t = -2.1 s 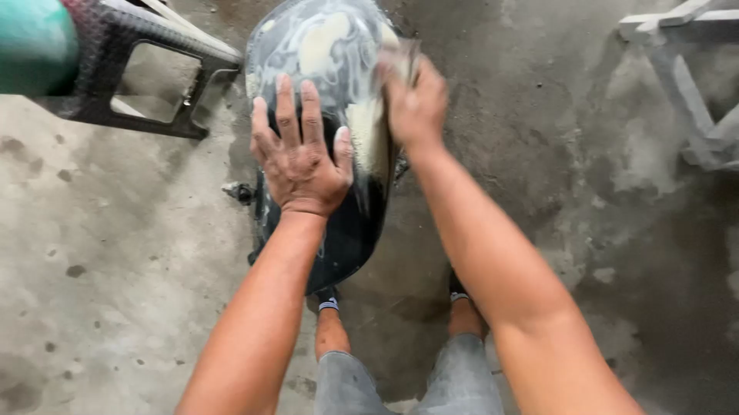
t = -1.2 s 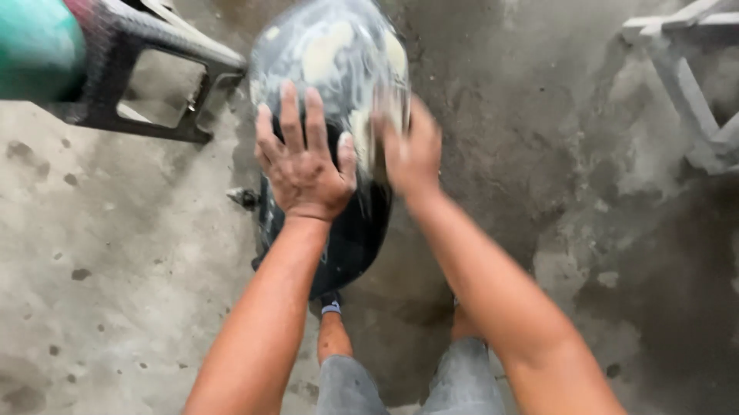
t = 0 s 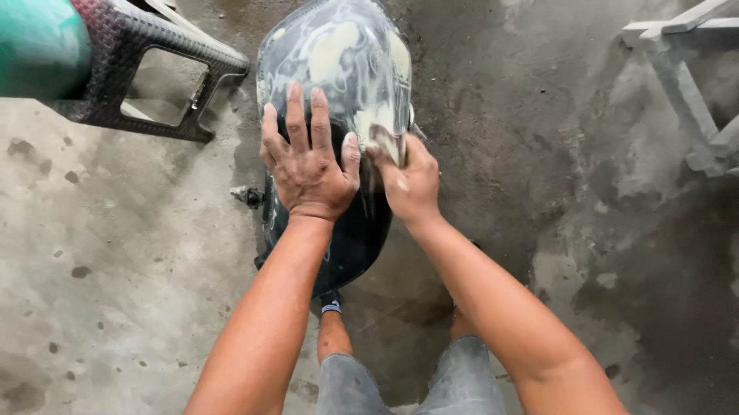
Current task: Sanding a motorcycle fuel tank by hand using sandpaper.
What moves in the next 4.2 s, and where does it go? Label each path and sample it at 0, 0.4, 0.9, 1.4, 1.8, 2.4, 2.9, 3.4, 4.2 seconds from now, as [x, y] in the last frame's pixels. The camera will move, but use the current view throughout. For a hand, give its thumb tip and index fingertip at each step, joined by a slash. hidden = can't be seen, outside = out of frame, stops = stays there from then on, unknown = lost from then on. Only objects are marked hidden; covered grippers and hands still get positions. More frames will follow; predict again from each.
folded sandpaper piece: [387, 143] [387, 164] [437, 180] [451, 201] [443, 188] [376, 174] [362, 166] [362, 159] [350, 100]
black motorcycle fuel tank with filler patches: [331, 141] [333, 140] [338, 136] [317, 128] [329, 139] [343, 137] [332, 137] [330, 132] [332, 137]
left hand: [350, 136]/[315, 90] [341, 133]/[317, 89] [384, 142]/[362, 74] [373, 138]/[360, 68] [360, 232]/[360, 187] [339, 166]/[324, 126] [325, 174]/[307, 135] stops
right hand: [372, 145]/[380, 129] [379, 168]/[385, 163] [428, 177]/[436, 177] [450, 204]/[455, 189] [438, 196]/[441, 178] [360, 204]/[373, 167] [344, 210]/[358, 161] [348, 206]/[366, 155] [334, 148]/[353, 89]

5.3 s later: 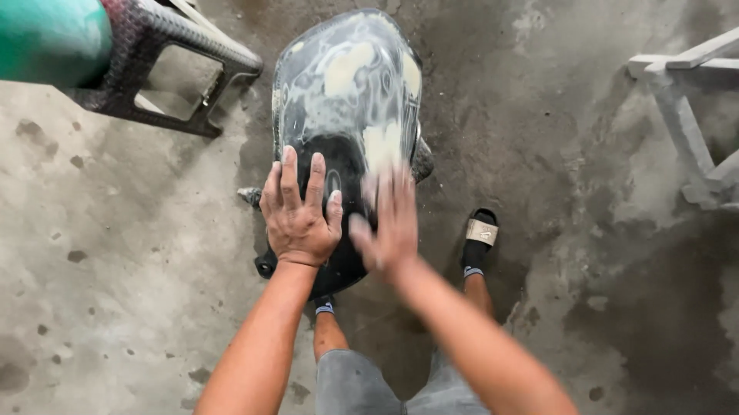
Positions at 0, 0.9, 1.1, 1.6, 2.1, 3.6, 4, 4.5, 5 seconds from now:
folded sandpaper piece: [383, 184] [392, 164] [386, 224] [384, 219] [381, 189] [385, 221] [387, 192] [382, 212] [382, 223]
black motorcycle fuel tank with filler patches: [343, 150] [336, 166] [338, 163] [338, 165] [334, 160] stops
left hand: [335, 192]/[318, 156] [341, 186]/[308, 146] [342, 185]/[309, 145] [341, 184]/[308, 145] [341, 184]/[307, 142] [340, 181]/[305, 140] [338, 175]/[302, 135] stops
right hand: [353, 225]/[381, 177] [354, 200]/[394, 151] [351, 261]/[392, 215] [347, 260]/[386, 212] [359, 242]/[384, 202] [387, 232]/[384, 215] [384, 212]/[385, 190] [383, 233]/[384, 214] [380, 237]/[382, 218]

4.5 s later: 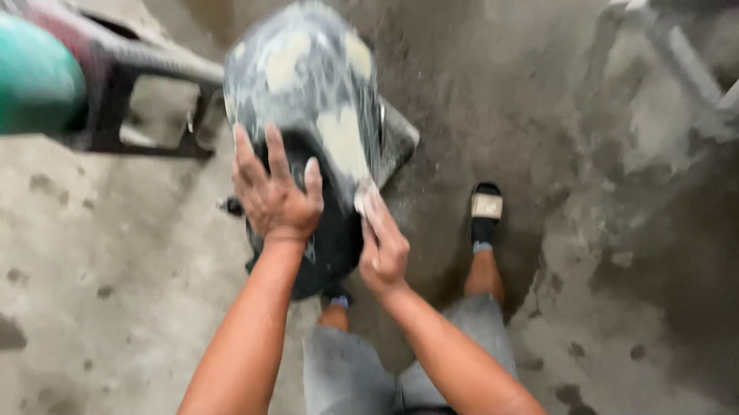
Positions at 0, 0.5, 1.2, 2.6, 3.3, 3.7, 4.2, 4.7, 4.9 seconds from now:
folded sandpaper piece: [365, 197] [366, 208] [354, 104] [358, 104] [374, 186] [362, 128] [361, 132] [358, 124] [367, 174]
left hand: [315, 163]/[269, 125] [315, 161]/[269, 124] [318, 161]/[275, 122] [325, 161]/[283, 121] [320, 158]/[278, 118] [322, 164]/[282, 125] [320, 163]/[280, 123] stops
right hand: [369, 219]/[366, 199] [367, 223]/[365, 203] [356, 138]/[350, 118] [330, 166]/[361, 115] [343, 235]/[368, 183] [333, 194]/[358, 139] [336, 191]/[352, 140] [340, 187]/[356, 137] [347, 226]/[359, 177]

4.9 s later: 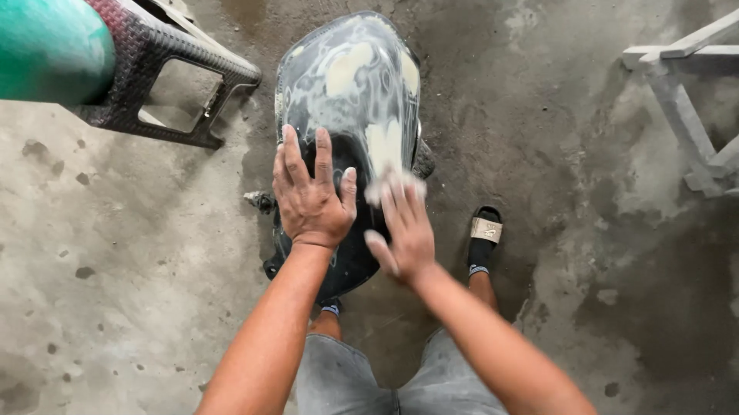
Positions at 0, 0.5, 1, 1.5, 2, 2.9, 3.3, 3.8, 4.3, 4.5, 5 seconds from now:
folded sandpaper piece: [394, 189] [384, 165] [382, 146] [388, 140] [383, 118] [384, 144] [394, 188] [392, 189] [387, 194] [368, 87] [402, 121]
right hand: [370, 238]/[386, 191] [362, 220]/[377, 171] [359, 201]/[376, 151] [361, 188]/[379, 140] [358, 168]/[374, 120] [361, 195]/[379, 149] [372, 232]/[387, 190] [370, 235]/[386, 190] [364, 243]/[381, 199] [350, 152]/[367, 99] [380, 177]/[403, 134]

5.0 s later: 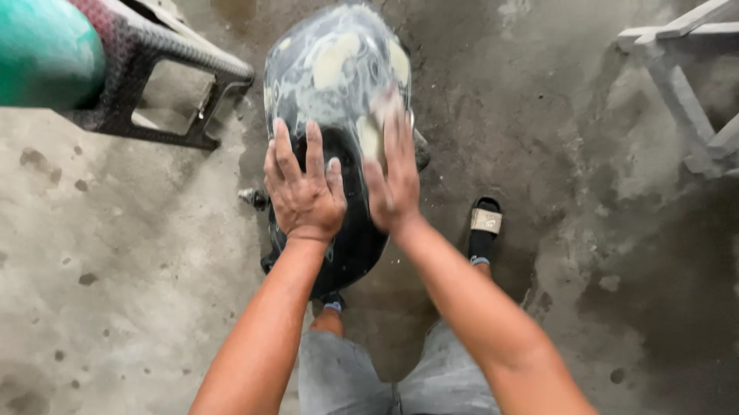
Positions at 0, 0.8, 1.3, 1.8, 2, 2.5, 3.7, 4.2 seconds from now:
folded sandpaper piece: [388, 108] [395, 159] [394, 137] [382, 106] [382, 216] [383, 220] [370, 70] [391, 87]
right hand: [370, 166]/[390, 121] [371, 204]/[394, 153] [367, 191]/[396, 135] [358, 184]/[383, 132] [359, 258]/[381, 210] [361, 258]/[380, 213] [353, 148]/[372, 97] [363, 148]/[394, 101]

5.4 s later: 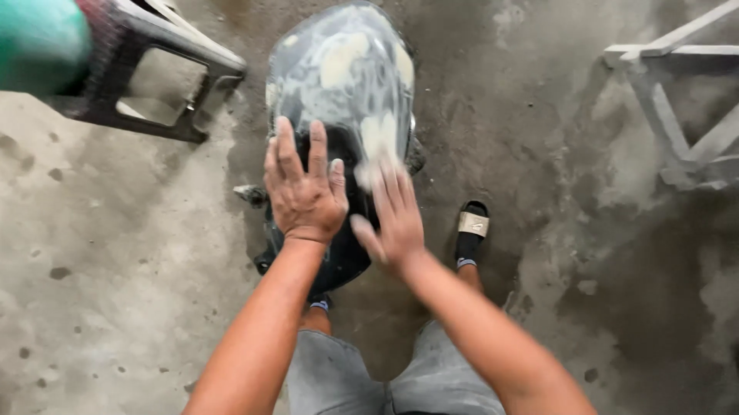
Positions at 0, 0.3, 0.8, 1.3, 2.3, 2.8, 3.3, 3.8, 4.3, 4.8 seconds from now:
folded sandpaper piece: [379, 173] [379, 163] [378, 174] [377, 189] [388, 214] [375, 190] [375, 217] [406, 229] [451, 220] [468, 213]
left hand: [337, 161]/[317, 124] [339, 163]/[319, 125] [336, 160]/[319, 121] [335, 160]/[316, 120] [337, 165]/[319, 126] [334, 165]/[315, 127] [338, 165]/[316, 127] [389, 183]/[375, 116] [390, 99]/[366, 27] [353, 77]/[324, 17]
right hand: [357, 223]/[380, 176] [355, 223]/[375, 172] [359, 228]/[378, 180] [357, 243]/[377, 198] [359, 241]/[389, 196] [347, 241]/[373, 195] [362, 248]/[372, 218] [402, 228]/[402, 217] [452, 218]/[448, 211] [466, 212]/[466, 202]

